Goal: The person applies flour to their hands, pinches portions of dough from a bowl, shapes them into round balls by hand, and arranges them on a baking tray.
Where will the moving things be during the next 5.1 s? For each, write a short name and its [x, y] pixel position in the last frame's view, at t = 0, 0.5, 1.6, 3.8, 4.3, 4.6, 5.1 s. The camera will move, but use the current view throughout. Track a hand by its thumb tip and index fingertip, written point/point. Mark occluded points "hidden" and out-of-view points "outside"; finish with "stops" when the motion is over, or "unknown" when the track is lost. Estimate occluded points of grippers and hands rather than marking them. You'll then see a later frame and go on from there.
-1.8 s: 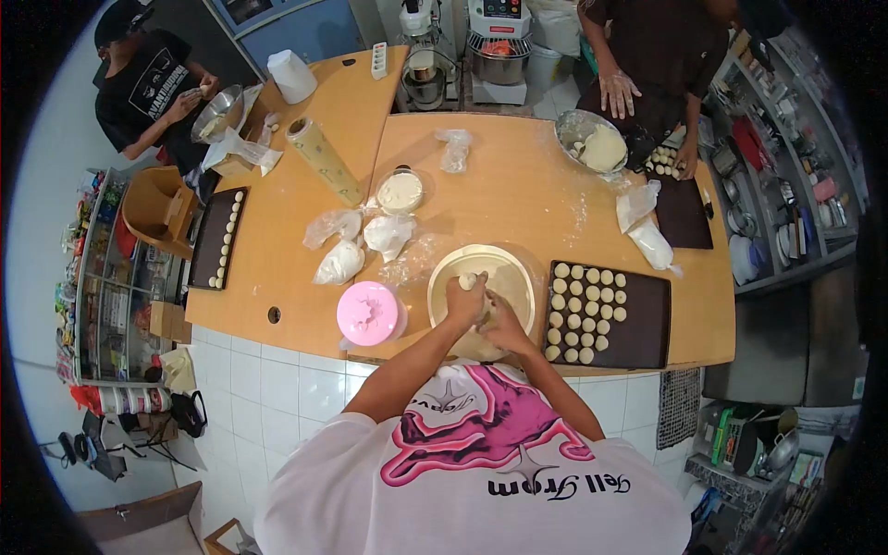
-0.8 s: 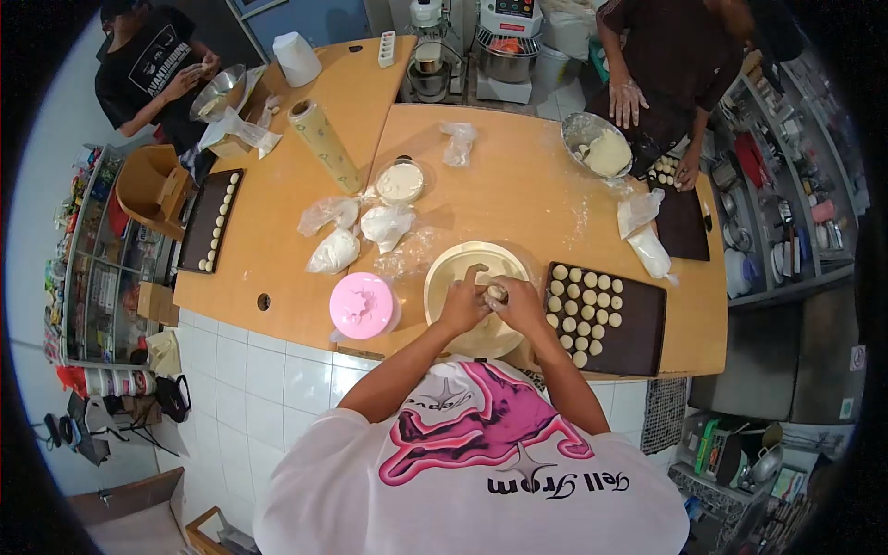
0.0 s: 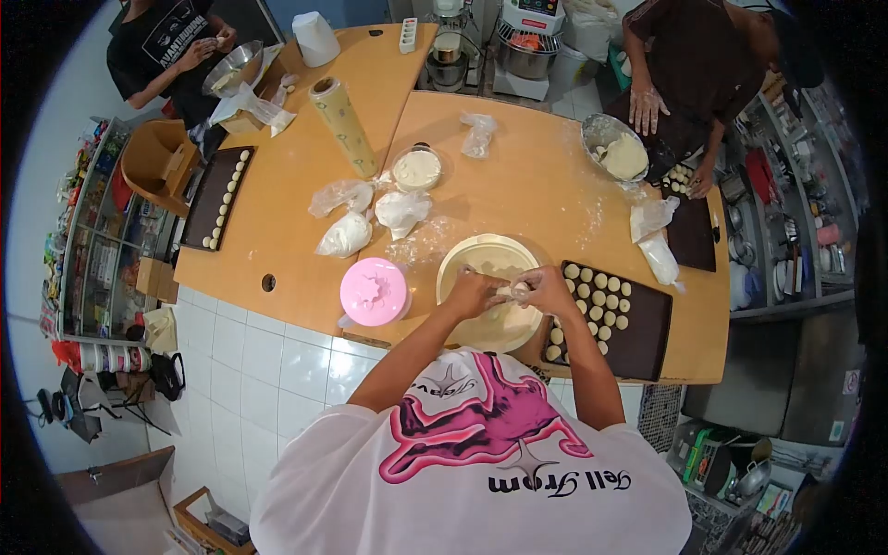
left hand: [506, 302]/[506, 286] [501, 293]/[499, 278] [478, 242]/[507, 230] [487, 271]/[524, 279] [504, 271]/[538, 279] [491, 268]/[528, 272] [487, 257]/[532, 265]
right hand: [514, 294]/[513, 288] [524, 288]/[522, 278] [483, 293]/[478, 259] [477, 316]/[466, 279] [492, 292]/[486, 259] [481, 311]/[470, 271] [485, 276]/[483, 237]

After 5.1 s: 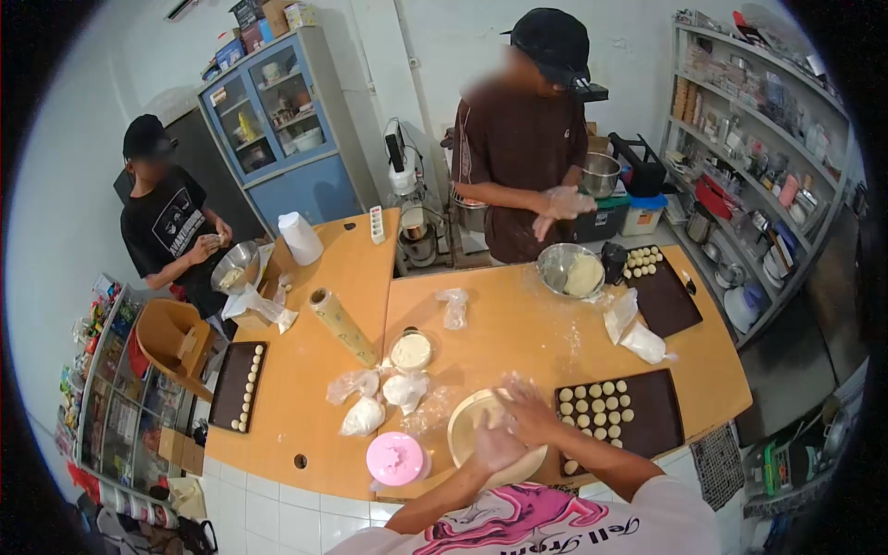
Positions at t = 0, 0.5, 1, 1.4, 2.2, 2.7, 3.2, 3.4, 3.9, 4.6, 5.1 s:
left hand: [479, 410]/[519, 404] [479, 419]/[512, 413] [489, 414]/[528, 398] [484, 404]/[533, 395] [478, 409]/[524, 396] [494, 407]/[537, 397] [496, 405]/[538, 400] [493, 405]/[536, 403] [484, 402]/[518, 391] [488, 406]/[524, 394] [475, 402]/[516, 386]
right hand: [478, 425]/[470, 396] [477, 448]/[468, 411] [486, 469]/[465, 446] [498, 432]/[485, 406] [493, 442]/[475, 420] [480, 473]/[457, 451] [485, 453]/[469, 418] [494, 435]/[475, 408] [493, 457]/[474, 434] [491, 429]/[481, 398] [496, 449]/[473, 431]

